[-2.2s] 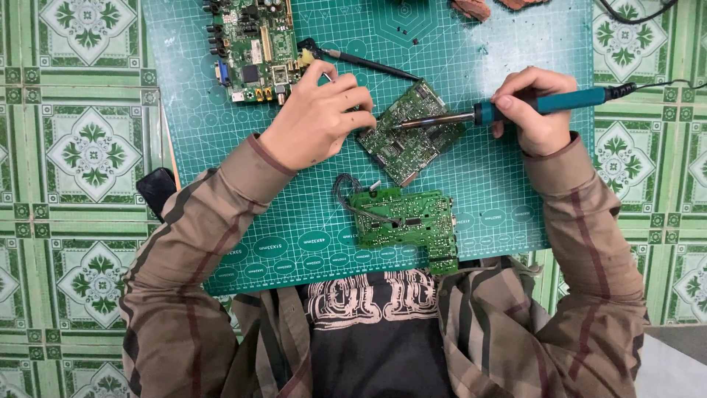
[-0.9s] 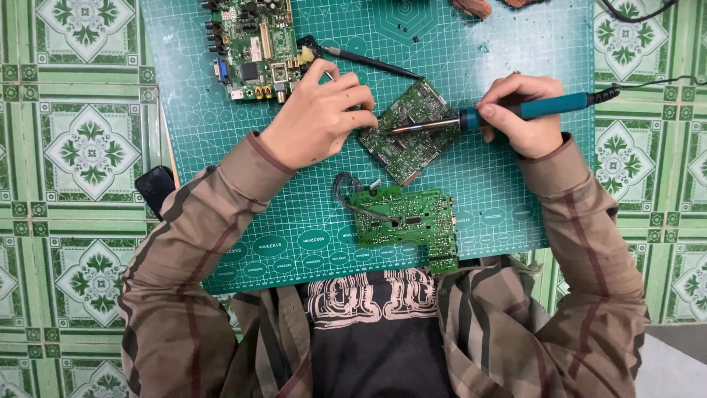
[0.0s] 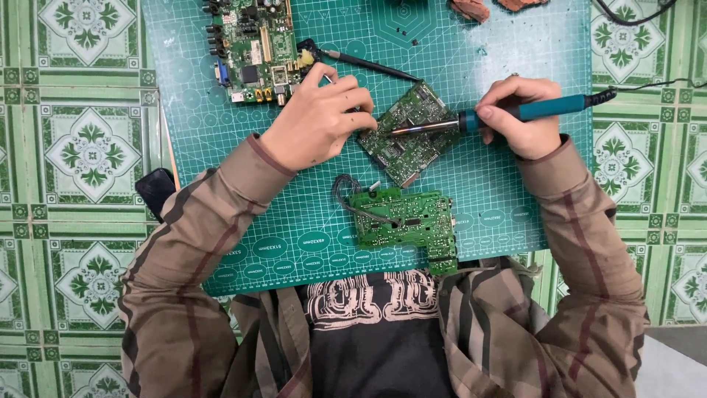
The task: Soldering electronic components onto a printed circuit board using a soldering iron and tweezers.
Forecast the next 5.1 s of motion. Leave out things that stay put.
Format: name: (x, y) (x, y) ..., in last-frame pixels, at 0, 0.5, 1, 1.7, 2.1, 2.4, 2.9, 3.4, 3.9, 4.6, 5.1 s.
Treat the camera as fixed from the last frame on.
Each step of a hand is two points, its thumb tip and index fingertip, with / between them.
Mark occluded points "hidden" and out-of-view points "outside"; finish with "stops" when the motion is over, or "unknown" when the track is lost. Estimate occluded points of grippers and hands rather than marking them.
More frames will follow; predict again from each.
right hand: (480, 113)/(485, 109) (480, 113)/(485, 109) (488, 108)/(492, 105) (493, 105)/(495, 103) (493, 104)/(497, 103) (494, 104)/(496, 103) (493, 104)/(496, 103) (493, 104)/(497, 101) (489, 106)/(494, 103) (478, 112)/(484, 109) (490, 105)/(495, 103)

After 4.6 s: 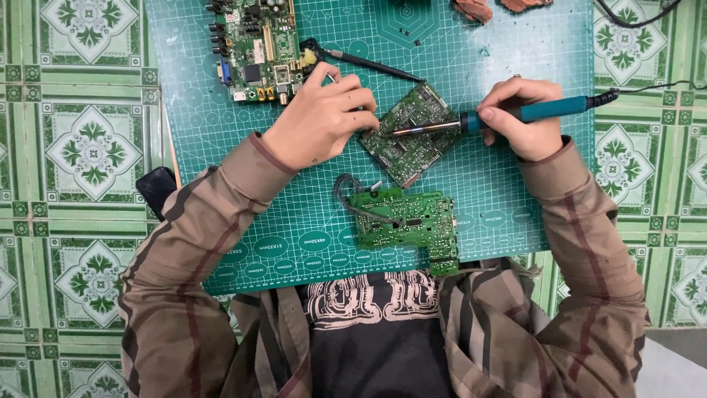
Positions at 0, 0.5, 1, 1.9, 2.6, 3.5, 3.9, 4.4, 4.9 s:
teal soldering iron: (497, 117) (505, 114) (498, 117) (497, 117) (503, 116) (528, 92) (527, 94) (526, 96) (525, 101)
left hand: (357, 120)/(369, 128) (359, 119)/(370, 128) (357, 119)/(371, 128) (358, 120)/(370, 128) (358, 116)/(371, 122) (349, 86)/(354, 91) (350, 83)/(358, 84) (350, 81)/(359, 85) (356, 92)/(366, 99)
right hand: (480, 114)/(486, 110) (492, 107)/(496, 104) (483, 114)/(487, 110) (480, 114)/(487, 110) (488, 111)/(493, 108) (527, 75)/(528, 80) (523, 77)/(525, 81) (520, 80)/(524, 84) (518, 86)/(520, 88)

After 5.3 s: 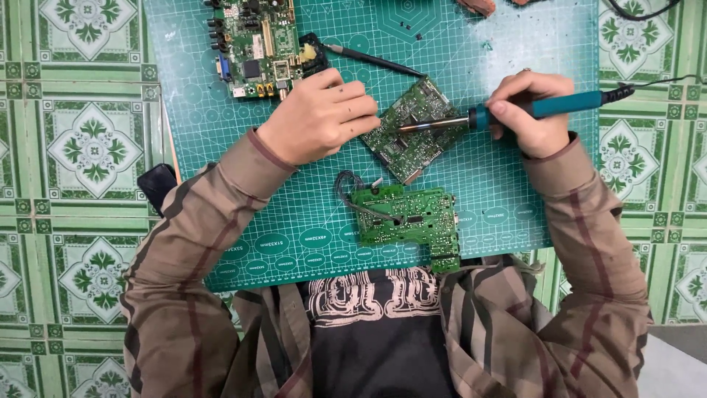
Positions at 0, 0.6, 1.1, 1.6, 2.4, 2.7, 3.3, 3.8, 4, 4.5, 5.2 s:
left hand: (371, 116)/(375, 121) (369, 114)/(373, 120) (367, 116)/(373, 120) (368, 118)/(373, 121) (363, 118)/(370, 120) (354, 118)/(370, 121) stops

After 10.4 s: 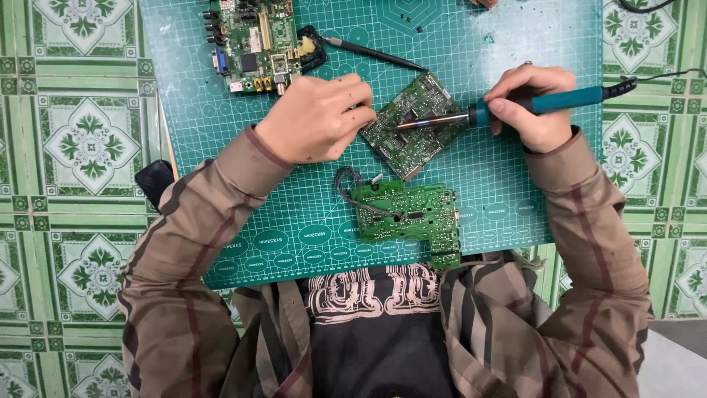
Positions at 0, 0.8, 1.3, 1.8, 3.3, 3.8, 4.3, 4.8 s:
left hand: (356, 109)/(364, 114) (355, 108)/(363, 117) (356, 107)/(366, 115) (355, 109)/(367, 116) (358, 111)/(369, 115) (362, 99)/(370, 100) stops

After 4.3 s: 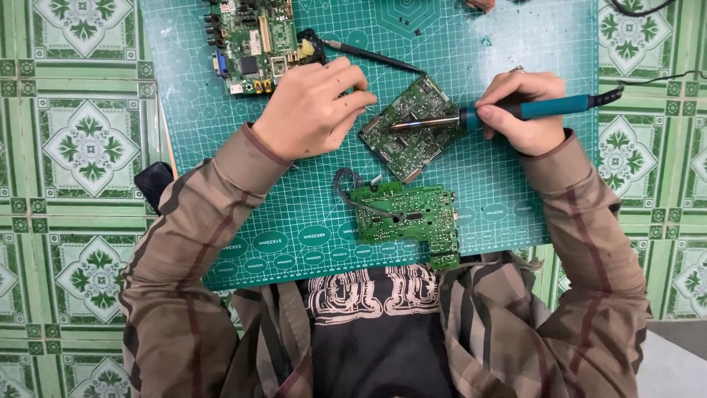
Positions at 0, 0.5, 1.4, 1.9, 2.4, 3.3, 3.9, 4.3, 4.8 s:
left hand: (361, 100)/(368, 100) (361, 104)/(367, 103) (360, 106)/(367, 102) (360, 124)/(361, 121) (369, 116)/(362, 121) (357, 121)/(365, 122) stops

